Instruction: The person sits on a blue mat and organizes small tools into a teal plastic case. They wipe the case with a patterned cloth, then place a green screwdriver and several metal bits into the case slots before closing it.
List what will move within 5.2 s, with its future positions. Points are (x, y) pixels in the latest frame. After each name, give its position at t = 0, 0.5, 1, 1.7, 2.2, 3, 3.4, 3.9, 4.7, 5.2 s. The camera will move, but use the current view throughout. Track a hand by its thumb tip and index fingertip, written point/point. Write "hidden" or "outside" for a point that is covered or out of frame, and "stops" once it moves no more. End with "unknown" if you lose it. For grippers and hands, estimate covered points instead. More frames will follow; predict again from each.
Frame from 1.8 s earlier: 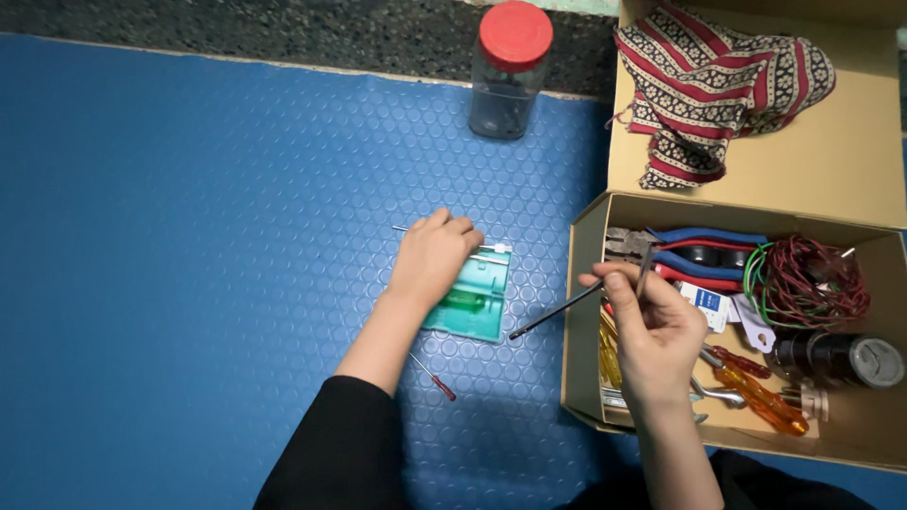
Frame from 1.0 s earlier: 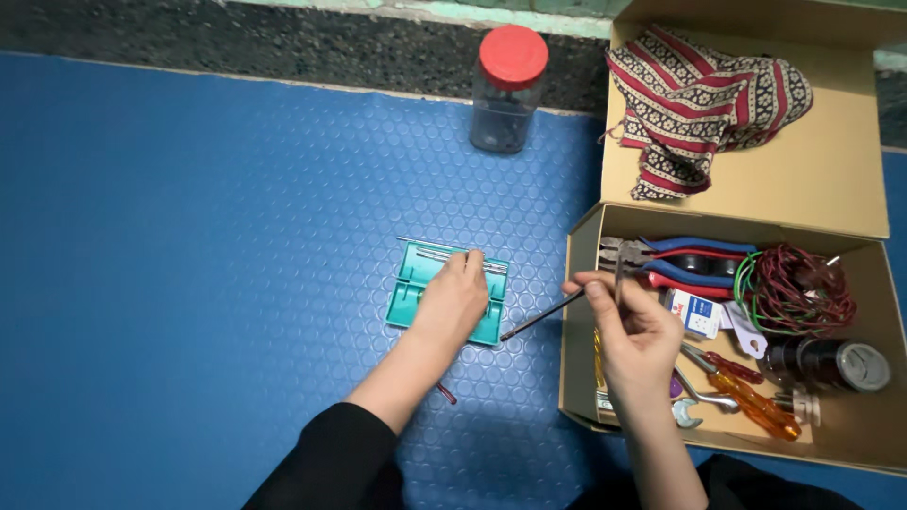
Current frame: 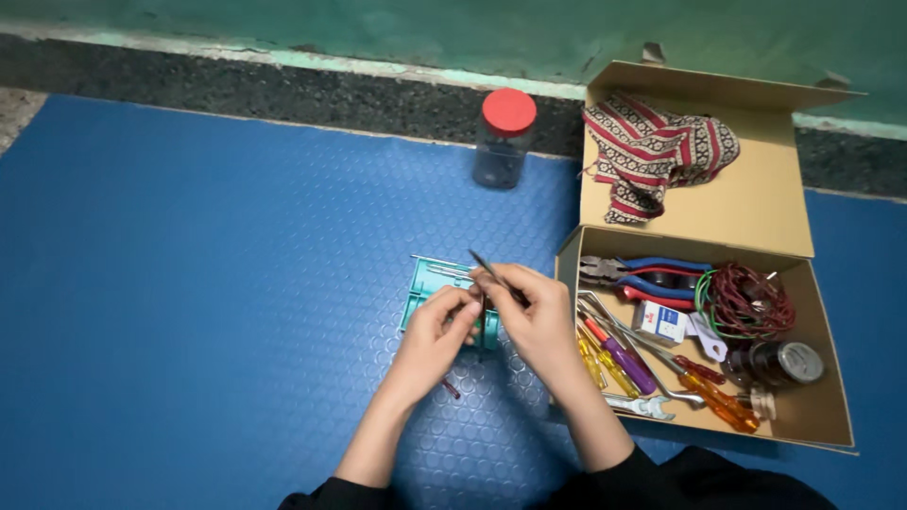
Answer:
dark metal screwdriver bit: (480, 323) (450, 303) (458, 331) stops
metal screwdriver bit: (495, 276) (499, 314) (476, 327) (492, 327) (477, 333) (485, 332) (491, 332) (483, 326) (467, 320) (467, 324)
left hand: (478, 310)/(480, 303) (448, 303)/(445, 294) (441, 325)/(439, 321) (435, 330)/(436, 326) (446, 332)/(437, 326) (449, 333)/(446, 321) (448, 336)/(444, 325) (447, 337)/(444, 328) (449, 337)/(438, 305) (449, 336)/(451, 317)
right hand: (487, 282)/(478, 268) (485, 322)/(483, 312) (486, 335)/(483, 328) (487, 340)/(493, 336) (480, 339)/(481, 333) (484, 336)/(486, 332) (482, 336)/(491, 334) (480, 338)/(490, 334) (491, 330)/(491, 323) (491, 334)/(487, 328)

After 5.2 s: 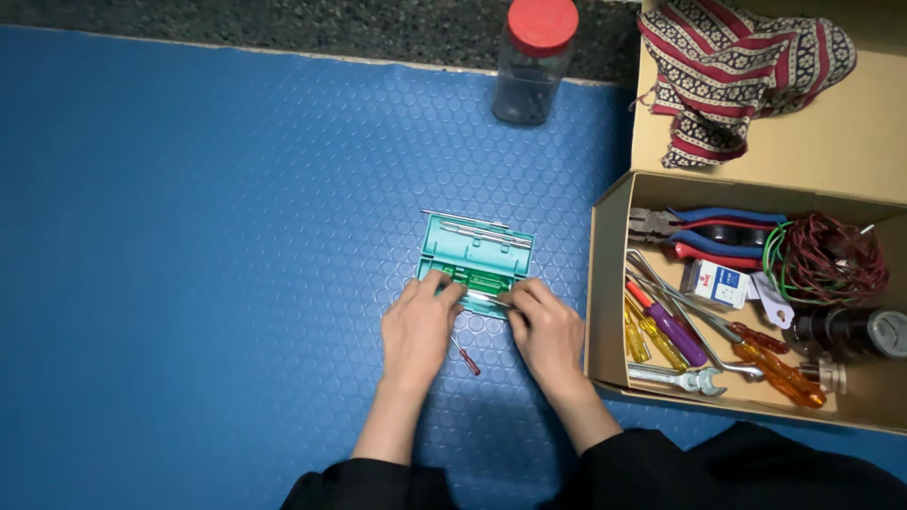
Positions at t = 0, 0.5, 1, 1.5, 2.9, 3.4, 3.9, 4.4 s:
left hand: (460, 310)/(462, 289) (457, 309)/(460, 292) (452, 305)/(457, 289) (455, 312)/(443, 281) (450, 304)/(455, 297) (453, 310)/(455, 303) (459, 307)/(444, 291) (453, 309)/(464, 294)

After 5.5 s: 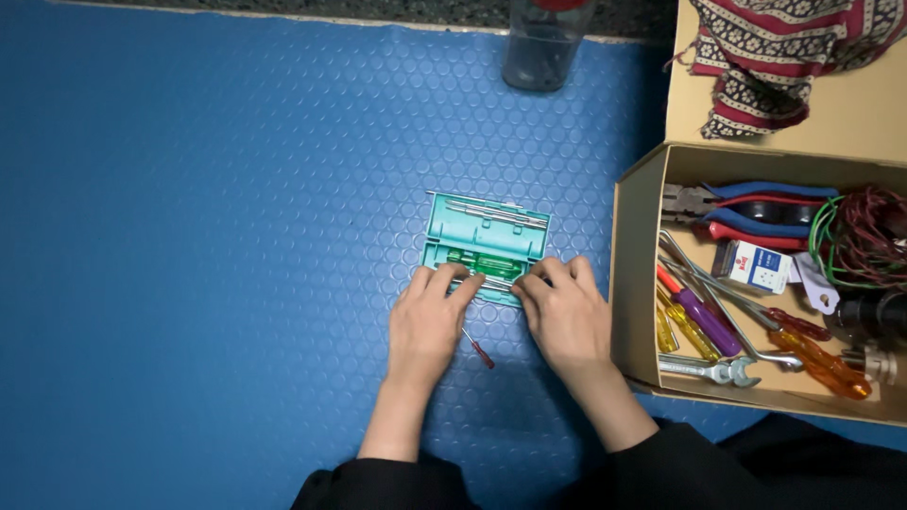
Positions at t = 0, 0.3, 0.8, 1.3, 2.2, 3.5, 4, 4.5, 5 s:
metal screwdriver bit: (490, 282) (487, 280) (490, 280) (484, 275) (468, 291) stops
long silver screwdriver bit: (475, 200) (475, 200) (475, 200) (475, 200) (482, 182) (491, 269) (479, 273) (484, 271) (467, 275)
left hand: (465, 298)/(479, 278) (468, 294)/(479, 278) (476, 299)/(469, 277) (474, 295)/(466, 281) (460, 296)/(451, 285) (435, 284)/(432, 264) (450, 293)/(457, 280) (452, 294)/(460, 278) (405, 268)/(406, 256)
right hand: (516, 289)/(521, 289) (512, 286)/(518, 282) (516, 300)/(515, 288) (506, 307)/(509, 290) (517, 180)/(517, 181) (535, 270)/(534, 265) (524, 291)/(510, 275) (519, 311)/(508, 272) (475, 356)/(471, 338)

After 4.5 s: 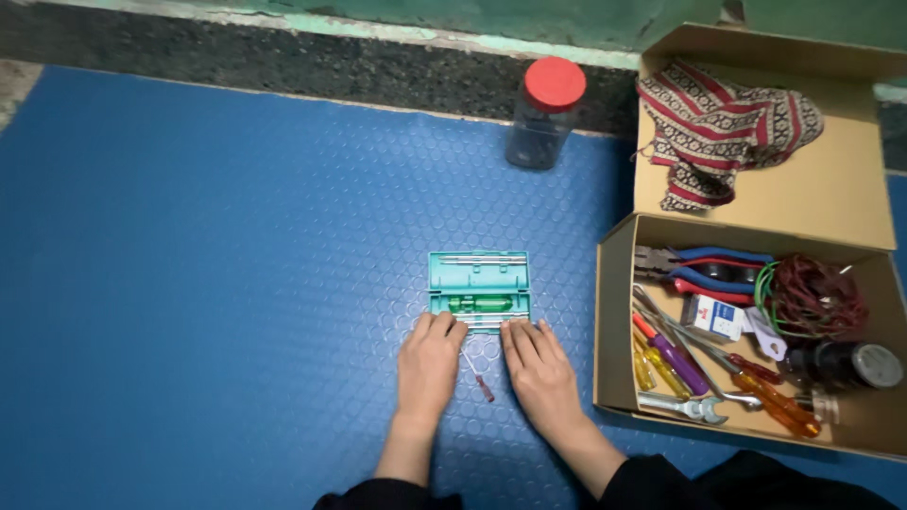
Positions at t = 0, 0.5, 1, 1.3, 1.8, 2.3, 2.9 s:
teal plastic case: (479, 292) (479, 292) (479, 292) (471, 293) (464, 316) (456, 324) (674, 315)
left hand: (455, 339)/(462, 325) (413, 315)/(414, 304) (424, 320)/(415, 308) (423, 319)/(421, 315) (412, 304)/(422, 315) (435, 323)/(407, 312) (606, 304)/(595, 279)
right hand: (515, 355)/(505, 319) (474, 398)/(471, 381) (472, 298)/(471, 278) (478, 278)/(467, 245) (478, 344)/(473, 320) (469, 340)/(465, 294) (710, 352)/(703, 261)

